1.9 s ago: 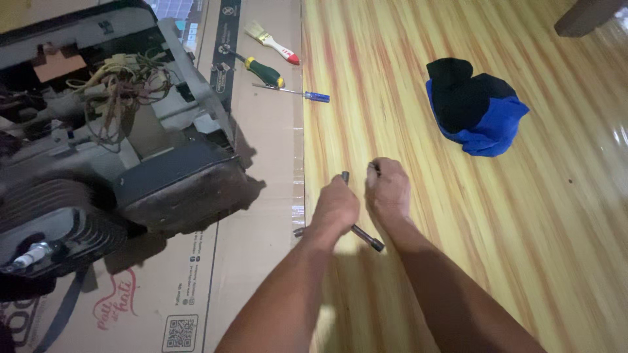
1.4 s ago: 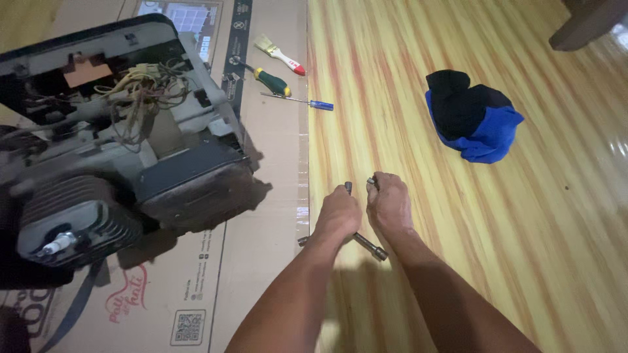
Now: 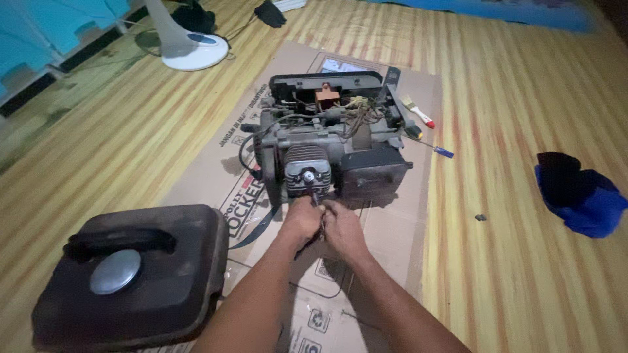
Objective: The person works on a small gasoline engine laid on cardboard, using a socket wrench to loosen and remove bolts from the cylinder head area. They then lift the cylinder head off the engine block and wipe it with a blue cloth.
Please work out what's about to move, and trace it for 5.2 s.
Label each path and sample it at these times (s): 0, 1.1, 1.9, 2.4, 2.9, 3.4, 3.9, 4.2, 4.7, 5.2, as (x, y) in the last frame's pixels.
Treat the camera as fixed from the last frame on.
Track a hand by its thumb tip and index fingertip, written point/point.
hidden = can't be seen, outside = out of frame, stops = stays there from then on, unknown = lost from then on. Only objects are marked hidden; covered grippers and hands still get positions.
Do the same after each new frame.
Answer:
Y-shaped socket wrench: (320, 214) (325, 217) (329, 222) (331, 217) (337, 217) (344, 219) (331, 218) (314, 224) (325, 228) (319, 222)
left hand: (323, 205)/(315, 205) (321, 212)/(321, 223) (330, 200)/(319, 204) (371, 202)/(361, 215) (389, 219)/(366, 220) (383, 215)/(368, 220) (354, 205)/(351, 217) (290, 225)/(303, 222) (322, 228)/(333, 236) (325, 207)/(324, 209)
right hand: (327, 211)/(325, 201) (321, 216)/(318, 215) (327, 204)/(313, 205) (310, 213)/(318, 205) (321, 208)/(324, 204) (325, 212)/(328, 207) (320, 217)/(320, 214) (320, 226)/(330, 218) (328, 223)/(330, 219) (328, 212)/(330, 199)

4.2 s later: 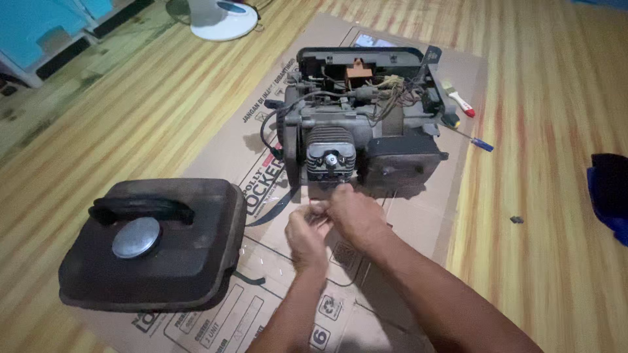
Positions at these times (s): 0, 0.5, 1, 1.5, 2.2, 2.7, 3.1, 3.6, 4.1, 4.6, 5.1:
Y-shaped socket wrench: (332, 210) (342, 215) (337, 209) (341, 208) (340, 207) (343, 216) (347, 215) stops
left hand: (307, 209)/(321, 207) (339, 215)/(350, 224) (344, 194)/(343, 195) (348, 187)/(347, 196) (356, 188)/(348, 197) (349, 195)/(345, 201) (350, 191)/(352, 197) (347, 189)/(352, 195) (354, 191)/(348, 196) (348, 189)/(350, 194) (347, 187)/(349, 194)
right hand: (337, 213)/(349, 205) (346, 211)/(349, 207) (347, 200)/(351, 187) (366, 202)/(365, 215) (346, 214)/(349, 213) (324, 243)/(324, 246) (342, 222)/(342, 214) (344, 212)/(341, 211) (352, 220)/(356, 209) (414, 196)/(385, 197) (355, 224)/(360, 229)

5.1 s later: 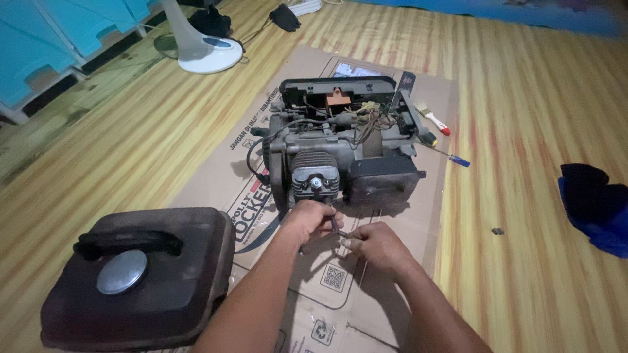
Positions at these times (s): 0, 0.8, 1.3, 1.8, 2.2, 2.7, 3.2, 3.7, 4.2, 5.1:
Y-shaped socket wrench: (337, 231) (335, 230) (330, 225) (339, 233) (343, 228) (337, 224) (338, 232) (338, 234) (332, 228) (314, 239)
left hand: (335, 207)/(338, 213) (335, 211)/(337, 215) (341, 206)/(336, 212) (342, 213)/(334, 220) (340, 209)/(338, 213) (344, 206)/(342, 210) (346, 211)/(342, 216) (337, 211)/(341, 216) (344, 208)/(337, 216) (320, 205)/(317, 210)
right hand: (345, 244)/(350, 248) (342, 226)/(348, 264) (342, 242)/(336, 219) (345, 248)/(345, 235) (352, 235)/(374, 190) (348, 235)/(336, 216) (338, 256)/(337, 237) (335, 230)/(327, 251) (338, 240)/(337, 230) (339, 205)/(332, 216)

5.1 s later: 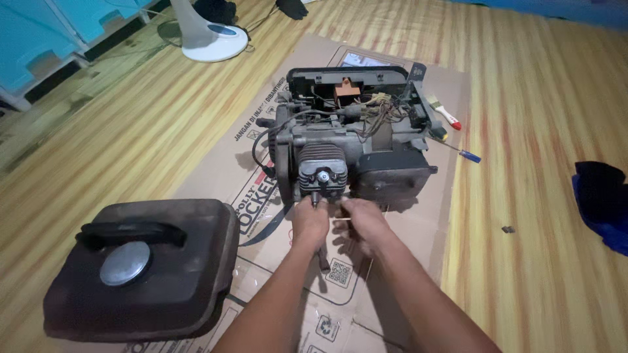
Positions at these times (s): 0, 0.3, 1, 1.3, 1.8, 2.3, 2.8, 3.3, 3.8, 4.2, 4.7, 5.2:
Y-shaped socket wrench: (318, 233) (322, 233) (320, 239) (318, 242) (317, 242) (317, 241) (316, 241) (313, 239) (313, 238) (315, 236) (314, 237) (310, 247)
long steel bolt: (333, 197) (334, 196) (335, 196) (332, 197) (332, 196) (331, 196) (332, 195) (335, 200) (332, 198) (334, 198) (333, 204) (339, 212)
left hand: (325, 199)/(321, 204) (330, 200)/(329, 208) (328, 202)/(323, 208) (327, 206)/(325, 214) (320, 209)/(331, 217) (320, 207)/(334, 217) (318, 207)/(329, 222) (316, 204)/(326, 219) (317, 202)/(330, 215) (325, 201)/(330, 211) (328, 209)/(332, 218) (333, 223)/(330, 236)
right hand: (344, 200)/(337, 210) (333, 194)/(332, 201) (334, 196)/(327, 203) (335, 197)/(333, 201) (334, 195)/(333, 203) (336, 194)/(330, 202) (335, 193)/(333, 198) (341, 199)/(331, 203) (336, 194)/(331, 200) (339, 198)/(333, 204) (340, 211)/(332, 220) (335, 233)/(328, 239)

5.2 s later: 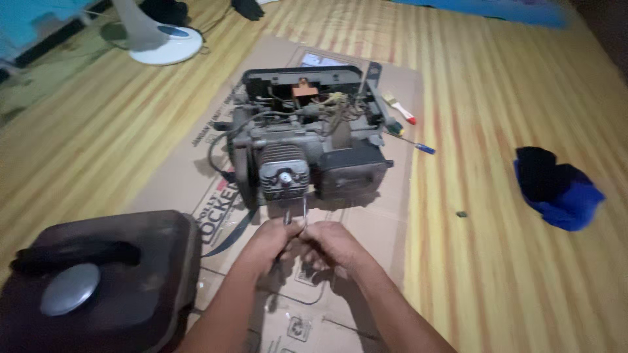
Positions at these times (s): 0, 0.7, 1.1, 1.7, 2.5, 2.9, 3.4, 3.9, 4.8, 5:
Y-shaped socket wrench: (281, 249) (395, 257) (413, 255) (379, 233) (277, 230) (277, 232) (286, 228) (282, 228) (285, 228) (289, 228)
long steel bolt: (305, 212) (428, 216) (447, 212) stops
left hand: (302, 223)/(300, 236) (412, 235)/(404, 241) (429, 229)/(420, 237) (395, 206)/(387, 214) (286, 203)/(285, 219) (283, 212)/(280, 224) (286, 213)/(292, 217) (281, 207)/(287, 211) (318, 225)/(308, 225) (322, 237)/(310, 233)
right hand: (304, 233)/(297, 239) (409, 240)/(405, 252) (438, 230)/(442, 242) (399, 213)/(399, 213) (285, 226)/(282, 233) (268, 255)/(275, 229) (280, 224)/(279, 225) (282, 215)/(274, 222) (304, 212)/(281, 204) (303, 211)/(291, 203)

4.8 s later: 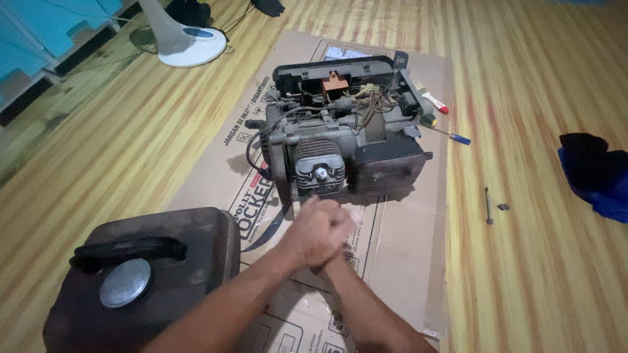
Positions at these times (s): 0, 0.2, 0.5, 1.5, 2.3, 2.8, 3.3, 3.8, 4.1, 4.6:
Y-shaped socket wrench: (319, 224) (323, 224) (323, 224) (327, 226) (338, 222) (335, 224) (325, 223) (322, 215) (326, 227) (317, 226)
left hand: (354, 221)/(342, 220) (358, 232)/(344, 228) (362, 228)/(348, 228) (366, 226)/(357, 230) (375, 222)/(362, 225) (364, 227)/(358, 228) (350, 215)/(342, 217) (349, 212)/(330, 218) (324, 237)/(311, 240) (312, 225)/(295, 232)
right hand: (336, 208)/(312, 200) (335, 206)/(323, 198) (345, 204)/(327, 203) (298, 219)/(299, 206) (306, 234)/(317, 199) (311, 222)/(315, 210) (315, 215)/(311, 206) (320, 232)/(314, 221) (334, 231)/(339, 224) (317, 228)/(326, 224)

